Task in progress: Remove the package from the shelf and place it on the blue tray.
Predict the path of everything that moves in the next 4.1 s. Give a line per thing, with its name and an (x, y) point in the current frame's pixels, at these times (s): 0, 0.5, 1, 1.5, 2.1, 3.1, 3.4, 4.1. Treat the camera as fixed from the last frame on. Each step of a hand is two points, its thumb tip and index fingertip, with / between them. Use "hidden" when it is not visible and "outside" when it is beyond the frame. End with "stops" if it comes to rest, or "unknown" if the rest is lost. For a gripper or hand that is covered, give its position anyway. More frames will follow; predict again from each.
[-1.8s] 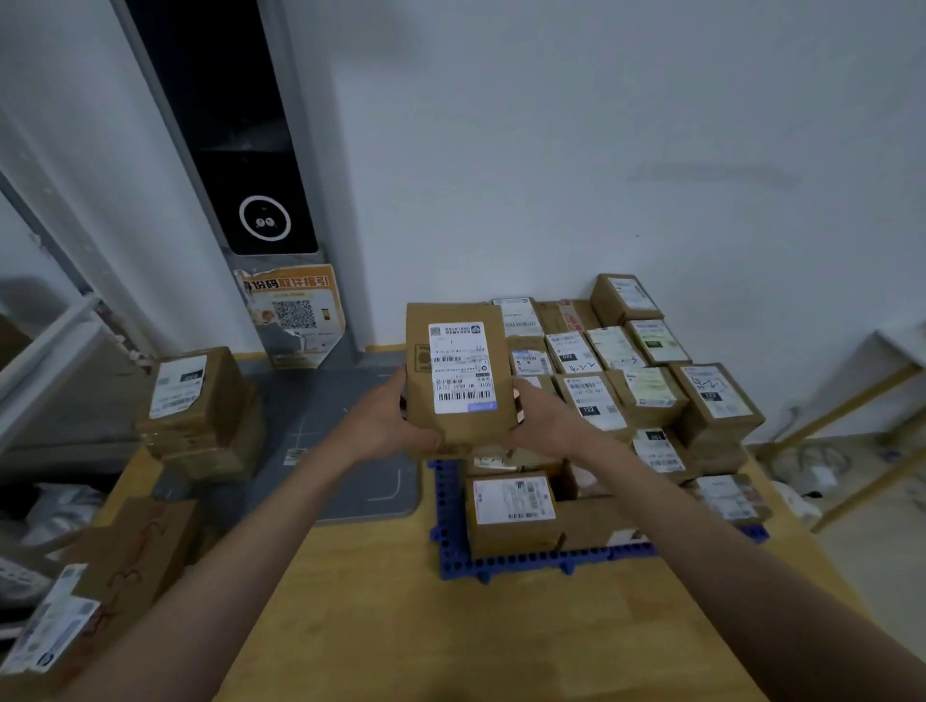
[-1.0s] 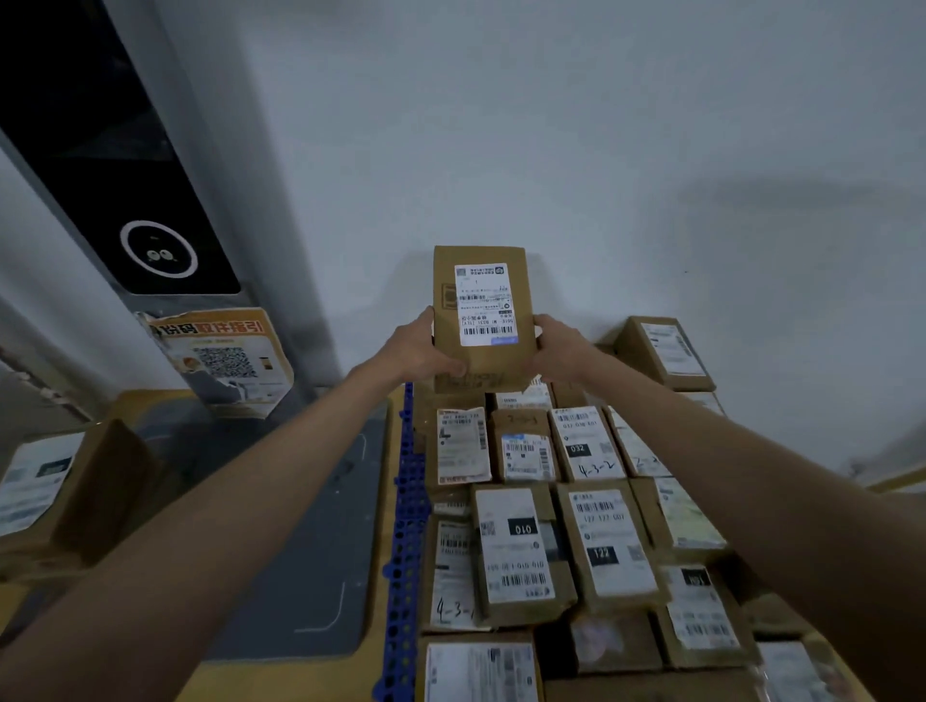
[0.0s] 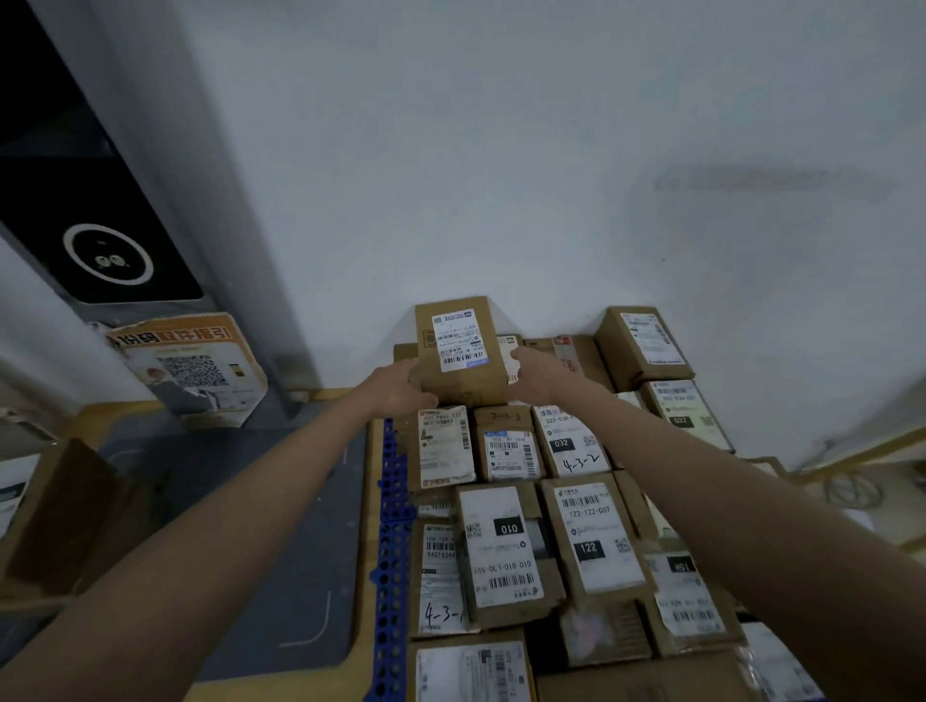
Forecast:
small taped box with 032 label: (46, 514) (46, 514) (46, 514) (46, 514) (46, 514) (49, 509) (50, 498) (263, 496)
left hand: (438, 400)/(427, 363) (356, 521)/(346, 470) outside/(193, 650) outside outside outside outside (147, 672)/(164, 555)
right hand: (500, 387)/(515, 358) (441, 504)/(450, 431) outside/(285, 599) outside/(162, 661) outside/(40, 587) outside outside (158, 668)/(264, 570)

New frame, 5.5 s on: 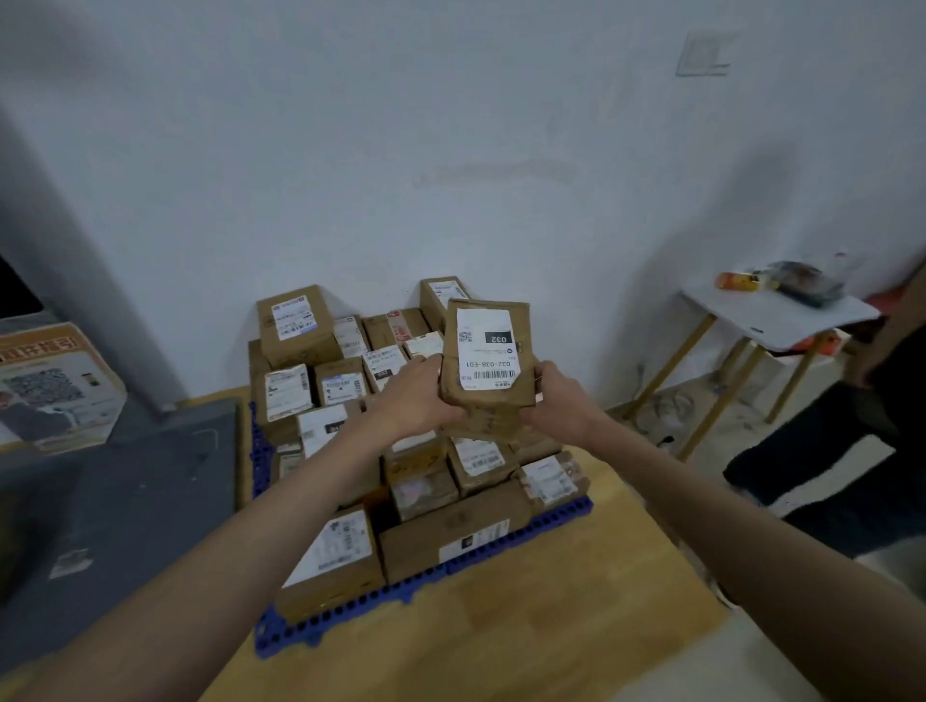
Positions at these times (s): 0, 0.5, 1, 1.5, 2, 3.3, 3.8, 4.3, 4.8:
small taped box with 032 label: (488, 358) (501, 327) (431, 263) (408, 282) (406, 306) stops
left hand: (470, 408)/(466, 365) (508, 362)/(489, 330) (439, 287)/(423, 271) (417, 295)/(405, 290) (398, 336)/(397, 321) (410, 470)/(383, 420) (348, 590)/(298, 529) outside outside
right hand: (515, 410)/(524, 378) (539, 363)/(537, 335) (464, 289)/(462, 269) (435, 302)/(434, 285) (435, 326)/(437, 312) (477, 414)/(434, 386) (428, 510)/(367, 476) outside/(139, 653) outside

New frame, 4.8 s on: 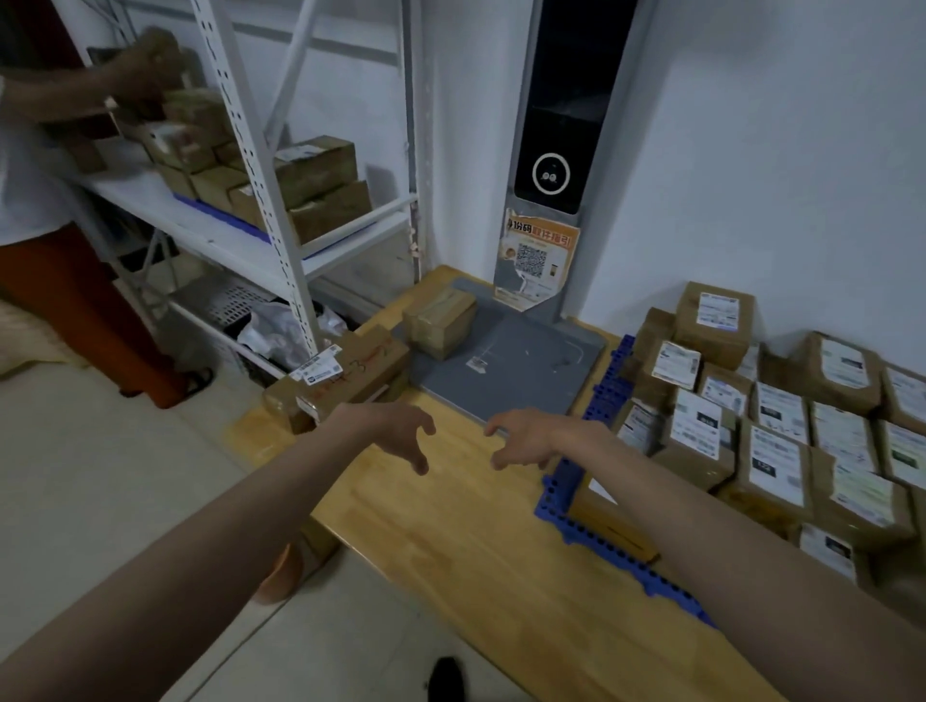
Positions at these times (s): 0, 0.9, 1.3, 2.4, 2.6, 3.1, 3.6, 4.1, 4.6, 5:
long box with red handwriting: (354, 371) (354, 371) (354, 371) (468, 407) (513, 448) (640, 538) (771, 538) (832, 508) (917, 480) outside
left hand: (430, 468)/(434, 428) (340, 378)/(344, 357) (326, 375)/(324, 359) (419, 421)/(436, 410) (459, 464)/(478, 450) (566, 556)/(609, 534) (702, 552)/(758, 532) (776, 528)/(808, 513) (893, 516)/(921, 500) outside
right hand: (489, 458)/(485, 428) (403, 393)/(410, 377) (355, 386)/(374, 383) (459, 442)/(486, 417) (499, 496)/(532, 466) (638, 624)/(657, 581) (788, 617)/(812, 574) (867, 573)/(880, 526) outside outside

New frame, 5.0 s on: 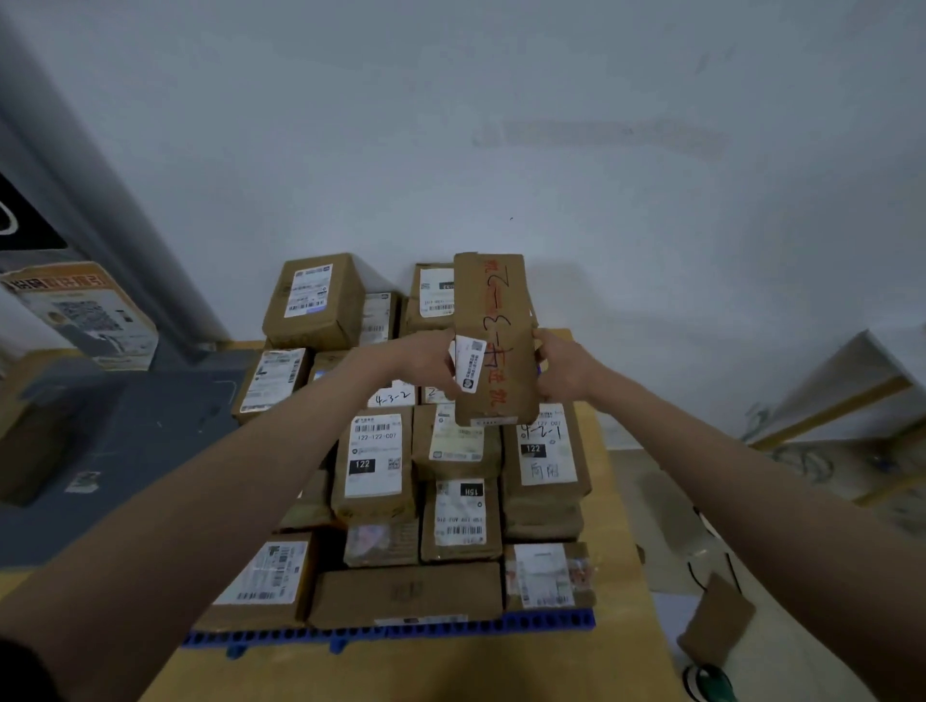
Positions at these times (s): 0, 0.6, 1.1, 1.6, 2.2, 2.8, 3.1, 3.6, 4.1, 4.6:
long box with red handwriting: (495, 337) (506, 313) stops
left hand: (462, 396)/(473, 368) (487, 350)/(486, 330) (475, 351)/(467, 344) (432, 369)/(433, 341) (240, 505)/(255, 444) outside outside outside outside outside
right hand: (538, 381)/(526, 333) (543, 338)/(532, 310) (545, 331)/(543, 308) (522, 347)/(515, 320) (356, 497)/(333, 437) (37, 668)/(51, 595) outside outside outside outside

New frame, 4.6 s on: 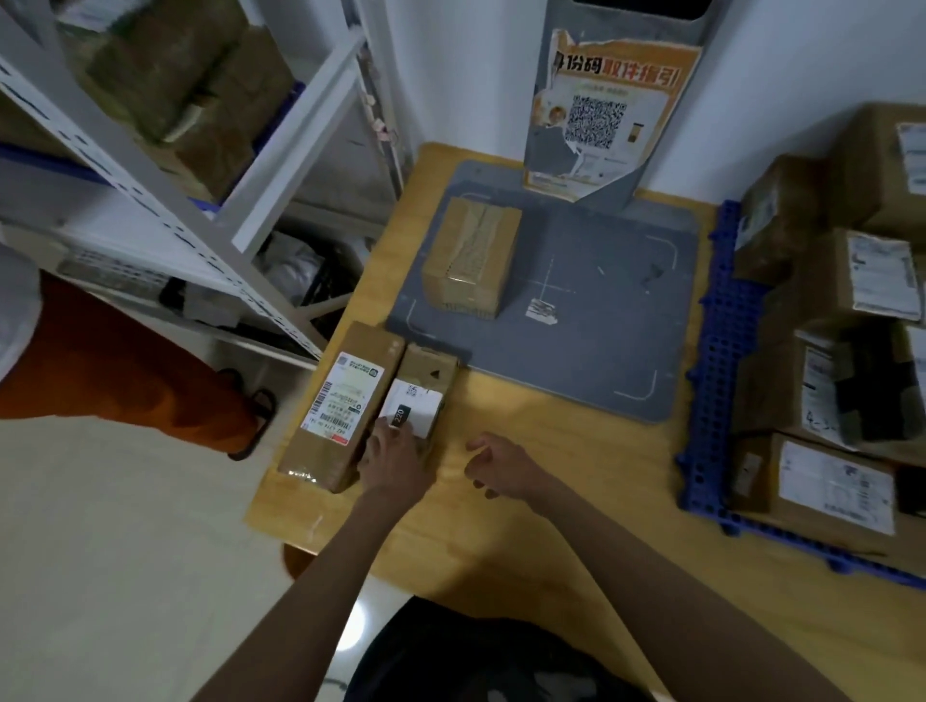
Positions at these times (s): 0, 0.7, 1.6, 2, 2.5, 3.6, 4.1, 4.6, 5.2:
narrow box with 220 label: (415, 402) (461, 444) (615, 454) (730, 475) outside outside outside outside outside
left hand: (434, 464)/(407, 423) (464, 529)/(433, 439) (592, 559)/(614, 441) (736, 615)/(750, 477) outside outside outside outside outside
right hand: (468, 467)/(469, 447) (481, 505)/(509, 468) (621, 556)/(658, 484) (767, 611)/(803, 521) outside outside outside outside outside

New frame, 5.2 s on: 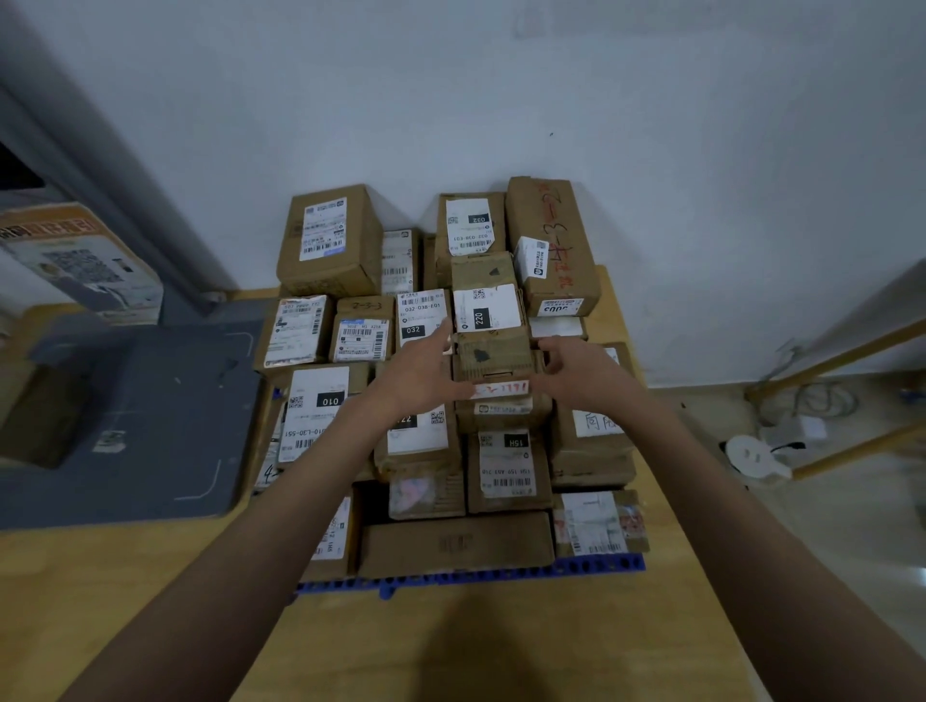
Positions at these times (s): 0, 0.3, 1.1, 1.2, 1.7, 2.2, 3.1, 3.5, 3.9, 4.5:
left hand: (479, 387)/(448, 313) (438, 420)/(427, 359) outside/(48, 638) outside outside outside outside outside outside outside
right hand: (516, 375)/(523, 355) (506, 409)/(510, 387) (109, 682)/(131, 605) outside/(75, 650) outside outside outside outside outside outside

